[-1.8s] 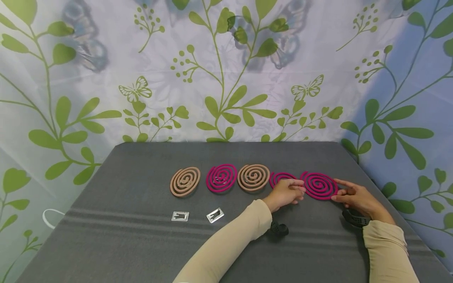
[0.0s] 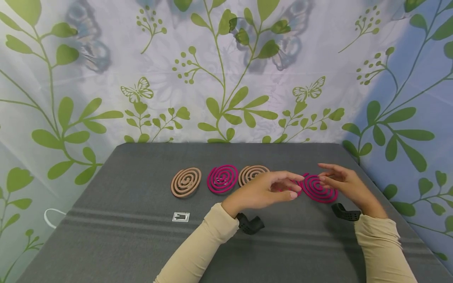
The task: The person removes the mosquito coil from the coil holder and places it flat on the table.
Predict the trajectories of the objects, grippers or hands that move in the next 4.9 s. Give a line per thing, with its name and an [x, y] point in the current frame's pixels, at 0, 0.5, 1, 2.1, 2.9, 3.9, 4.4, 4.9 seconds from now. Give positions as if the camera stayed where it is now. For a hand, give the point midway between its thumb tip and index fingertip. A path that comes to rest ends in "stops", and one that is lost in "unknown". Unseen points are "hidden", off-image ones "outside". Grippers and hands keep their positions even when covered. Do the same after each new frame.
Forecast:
tan mosquito coil: [254, 176] [254, 176] [254, 176] [254, 176] [253, 178] [254, 175] [255, 170] [258, 168]
left hand: [304, 189] [283, 174] [265, 166] [245, 170] [244, 178] [241, 173] [245, 169] [248, 166]
right hand: [322, 172] [311, 172] [298, 175] [272, 173] [269, 178] [271, 176] [273, 170] [277, 166]

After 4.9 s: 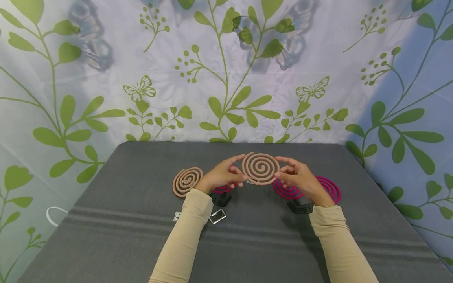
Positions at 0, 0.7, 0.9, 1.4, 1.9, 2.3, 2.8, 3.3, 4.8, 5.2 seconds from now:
tan mosquito coil: [260, 168] [263, 167] [262, 168] [258, 179] [256, 188] [254, 195] [252, 203] [253, 209] stops
left hand: [250, 167] [252, 164] [252, 166] [247, 178] [244, 187] [243, 195] [241, 202] [241, 207] [235, 200] [229, 187]
right hand: [280, 166] [282, 168] [280, 170] [276, 179] [274, 188] [272, 194] [270, 201] [269, 206] [269, 202] [266, 197]

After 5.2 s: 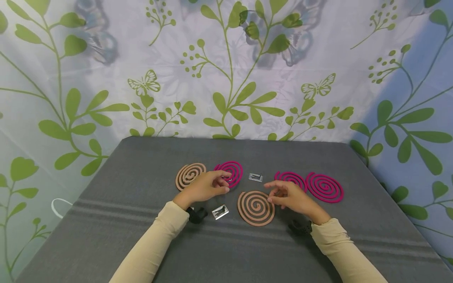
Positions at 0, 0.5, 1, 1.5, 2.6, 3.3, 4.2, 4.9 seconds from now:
pink mosquito coil: [228, 175] [228, 175] [228, 175] [228, 175] [226, 174] [226, 171] [231, 169] [242, 172]
left hand: [233, 184] [223, 173] [219, 173] [218, 176] [215, 177] [214, 173] [220, 168] [230, 171]
right hand: [269, 194] [262, 188] [253, 180] [245, 172] [242, 173] [244, 170] [250, 168] [260, 172]

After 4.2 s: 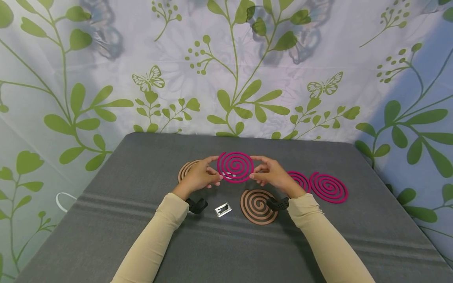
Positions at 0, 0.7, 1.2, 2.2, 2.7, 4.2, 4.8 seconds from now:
pink mosquito coil: [235, 167] [246, 170] [254, 176] [272, 188] [280, 192] [303, 213] [303, 215]
left hand: [224, 167] [234, 169] [242, 175] [260, 186] [269, 191] [290, 211] [291, 214]
right hand: [254, 167] [264, 171] [272, 176] [289, 187] [300, 191] [321, 209] [322, 210]

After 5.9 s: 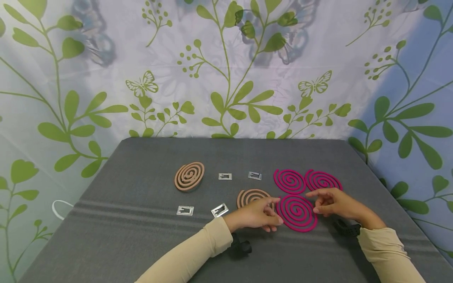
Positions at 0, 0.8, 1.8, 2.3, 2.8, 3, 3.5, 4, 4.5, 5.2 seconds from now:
left hand: [285, 212] [268, 209] [229, 175] [209, 164] [190, 158] [186, 158] [177, 163] [178, 168] [179, 173] [177, 177]
right hand: [314, 205] [299, 198] [264, 187] [248, 187] [234, 184] [230, 182] [221, 172] [212, 168] [204, 167] [203, 171]

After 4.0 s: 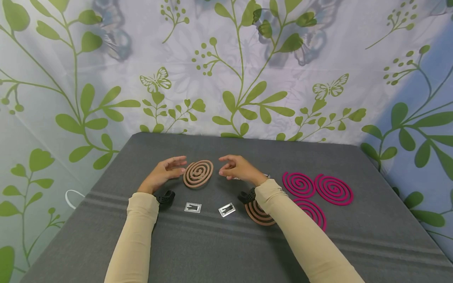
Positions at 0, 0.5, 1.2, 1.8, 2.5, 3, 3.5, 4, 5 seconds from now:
tan mosquito coil: [198, 173] [198, 173] [197, 173] [198, 169] [204, 163] [211, 163] [222, 164] [233, 168] [256, 178]
left hand: [188, 165] [188, 170] [187, 174] [187, 170] [191, 163] [200, 162] [209, 163] [220, 165] [244, 175]
right hand: [222, 167] [214, 166] [212, 170] [214, 167] [221, 161] [229, 161] [239, 163] [250, 166] [272, 177]

